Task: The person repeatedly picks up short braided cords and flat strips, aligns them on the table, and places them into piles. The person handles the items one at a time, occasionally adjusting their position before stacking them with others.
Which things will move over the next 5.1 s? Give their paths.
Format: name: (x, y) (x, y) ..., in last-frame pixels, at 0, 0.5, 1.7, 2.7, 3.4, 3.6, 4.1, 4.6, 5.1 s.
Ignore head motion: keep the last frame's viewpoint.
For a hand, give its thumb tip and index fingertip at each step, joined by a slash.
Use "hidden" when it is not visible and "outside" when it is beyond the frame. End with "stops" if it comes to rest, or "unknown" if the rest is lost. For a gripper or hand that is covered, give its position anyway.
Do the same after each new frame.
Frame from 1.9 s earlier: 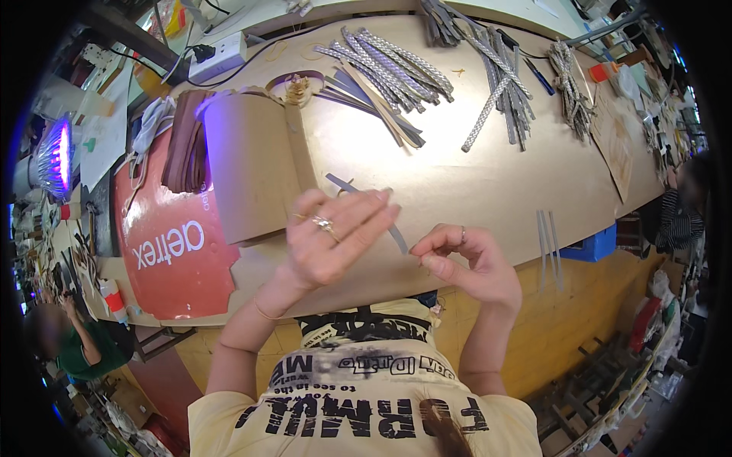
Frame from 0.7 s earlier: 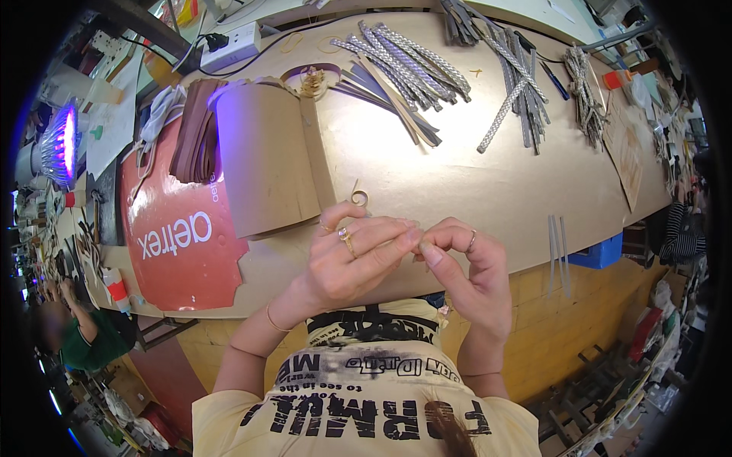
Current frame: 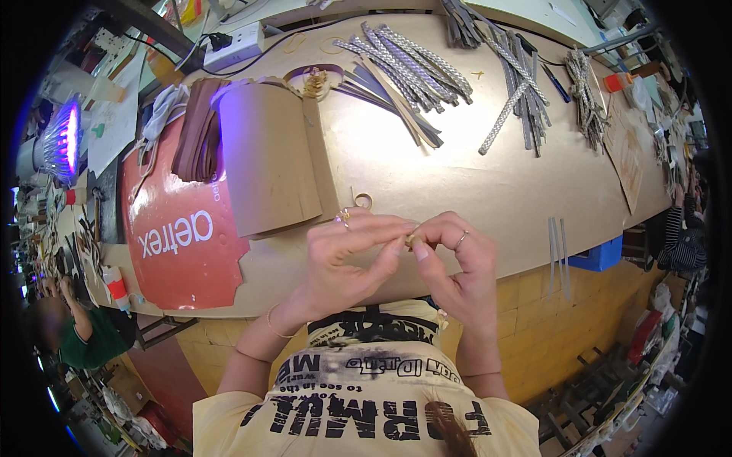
flat gray strip: (408, 240) (262, 189) (464, 286) (534, 252) (535, 257) (540, 266) stops
flat gray strip: hidden hidden hidden hidden hidden hidden hidden (383, 172) (371, 216)
flat gray strip: hidden hidden hidden hidden hidden hidden hidden (379, 170) (367, 206)
curled tan backing paper: hidden (417, 212) (405, 228) stops
left hand: (395, 237)/(405, 223) (159, 196)/(170, 169) (409, 276)/(443, 251) (501, 239)/(523, 226) (511, 227)/(536, 215) (514, 229)/(538, 214) (392, 265)/(405, 246) (402, 258)/(410, 239) (382, 247)/(386, 231)
right hand: (420, 246)/(418, 243) (474, 226)/(469, 230) (480, 359)/(518, 314) (540, 235)/(530, 243) (534, 269)/(527, 285) (538, 308)/(533, 325) (439, 159)/(450, 150) (433, 235)/(430, 236) (409, 268)/(404, 255)

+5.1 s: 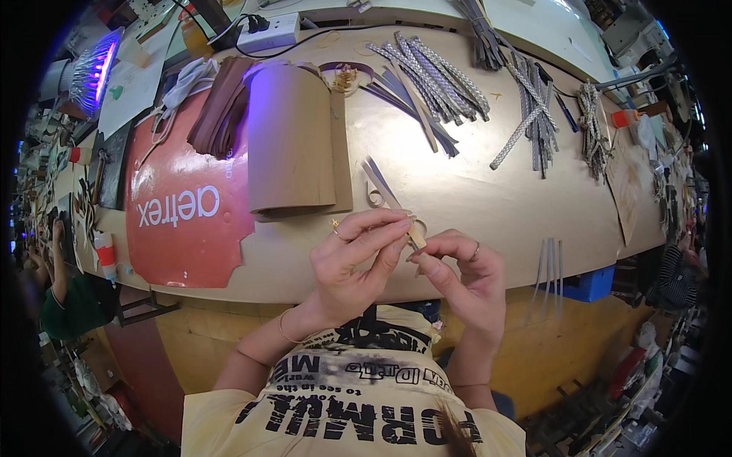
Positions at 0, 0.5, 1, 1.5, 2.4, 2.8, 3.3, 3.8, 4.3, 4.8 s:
flat gray strip: (391, 206) (393, 213) (391, 218) (392, 221) (437, 217) (425, 246) (423, 248) (424, 253) (369, 197) (184, 199)
flat gray strip: (390, 194) (394, 214) (386, 219) (386, 222) (381, 108) stops
curled tan backing paper: hidden hidden hidden hidden hidden hidden hidden hidden (432, 226) (453, 236)
left hand: (397, 238)/(405, 220) (402, 245)/(409, 227) (402, 244)/(414, 230) (402, 248)/(414, 237) (399, 226)/(403, 192) (411, 259)/(423, 242) (403, 259)/(424, 238) (412, 259)/(423, 243) (271, 169)/(288, 163) (96, 201)/(104, 185)
right hand: (422, 260)/(418, 247) (422, 253)/(420, 245) (422, 256)/(422, 246) (424, 255)/(423, 250) (478, 259)/(474, 258) (439, 253)/(431, 249) (432, 256)/(430, 253) (431, 258)/(431, 258) (469, 249)/(465, 251) (464, 236)/(465, 243)

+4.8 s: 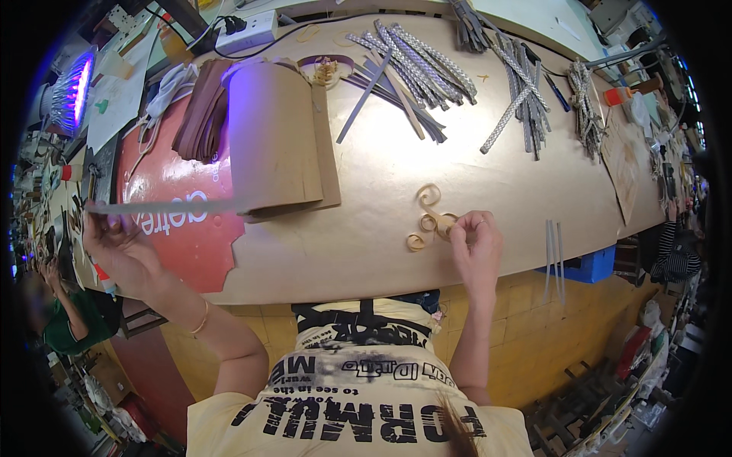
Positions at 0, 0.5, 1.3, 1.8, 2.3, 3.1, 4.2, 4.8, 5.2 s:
flat gray strip: (172, 207) (286, 252) (410, 291) (532, 242) (535, 243) (530, 268) stops
curled tan backing paper: (447, 224) (421, 185) (387, 157) stops
left hand: (86, 218)/(93, 201) (161, 205)/(175, 188) (411, 287)/(411, 284) (453, 263)/(474, 248) (504, 215)/(529, 204) (496, 202)/(523, 196) stops
right hand: (458, 224)/(459, 231) (409, 198)/(425, 195) (419, 292)/(398, 305) (537, 226)/(543, 222) (530, 220)/(551, 236) (463, 313)/(464, 318) (453, 301)/(454, 305) (458, 292)/(457, 296) (468, 279)/(455, 275)

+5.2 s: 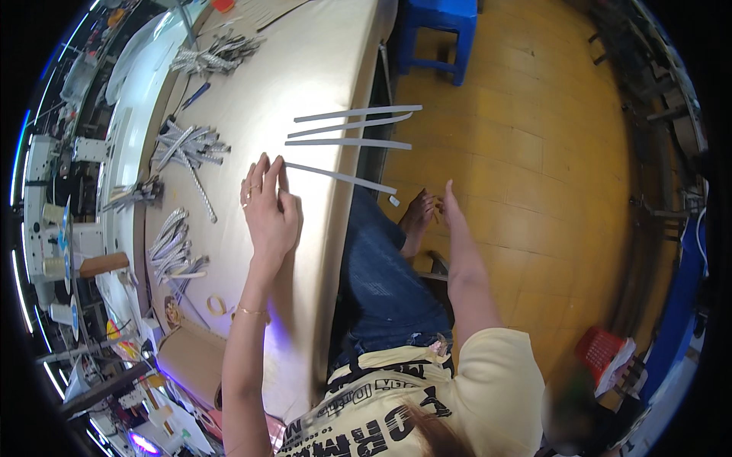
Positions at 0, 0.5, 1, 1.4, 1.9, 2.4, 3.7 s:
flat gray strip: hidden (467, 172) (339, 109) (324, 82) (326, 90) (293, 98) (293, 98)
flat gray strip: (341, 176) (323, 174) stops
flat gray strip: (194, 308) (194, 308) (194, 308) (194, 308) (194, 308) (194, 308) (172, 340)
left hand: (279, 193)/(278, 160) (284, 191)/(267, 156) (300, 125)/(299, 112) (285, 93)/(289, 99) (278, 95)/(257, 95) (229, 286)/(216, 280) (167, 358)/(156, 350)
right hand: (443, 181)/(437, 192) (478, 155)/(467, 153) (321, 125)/(308, 60) (317, 86)/(324, 60) (347, 77)/(362, 58) (222, 205)/(224, 186) (170, 345)/(143, 348)

